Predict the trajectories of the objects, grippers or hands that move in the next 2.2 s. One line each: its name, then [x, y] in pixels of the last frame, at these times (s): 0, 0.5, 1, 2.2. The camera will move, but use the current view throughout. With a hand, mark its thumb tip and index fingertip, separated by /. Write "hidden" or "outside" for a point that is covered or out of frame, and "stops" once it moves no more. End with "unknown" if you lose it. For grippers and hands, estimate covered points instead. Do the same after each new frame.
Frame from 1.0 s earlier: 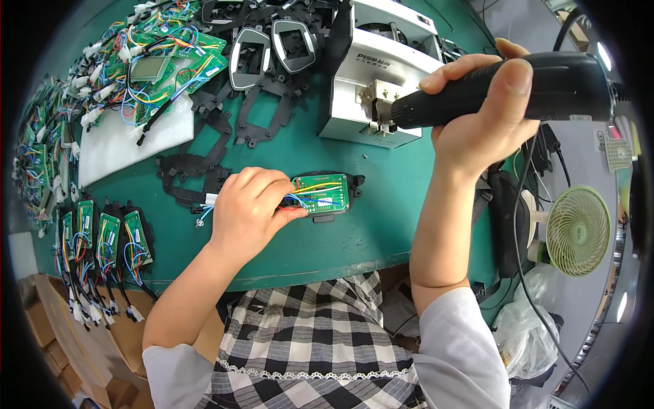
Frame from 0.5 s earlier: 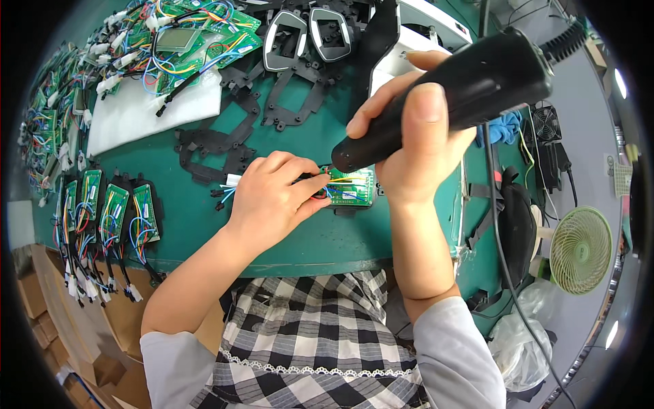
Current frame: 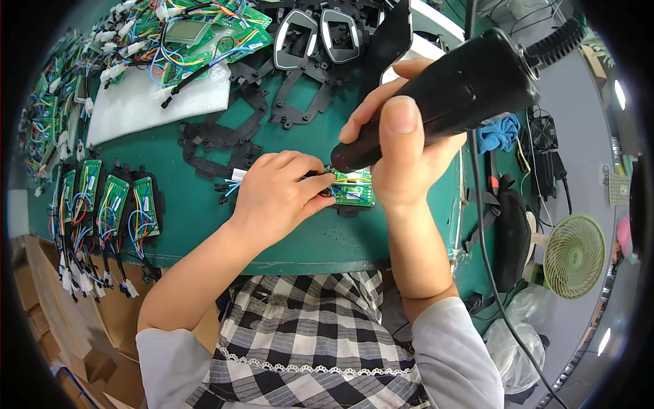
black electric screwdriver: [437, 99] [430, 98] [443, 98] [440, 164]
left hand: [325, 201]/[328, 180] [325, 201]/[328, 180] [325, 202]/[326, 181] [321, 185]/[322, 178]
right hand: [389, 101]/[398, 62] [376, 123]/[376, 66] [427, 94]/[410, 55] [415, 194]/[411, 110]

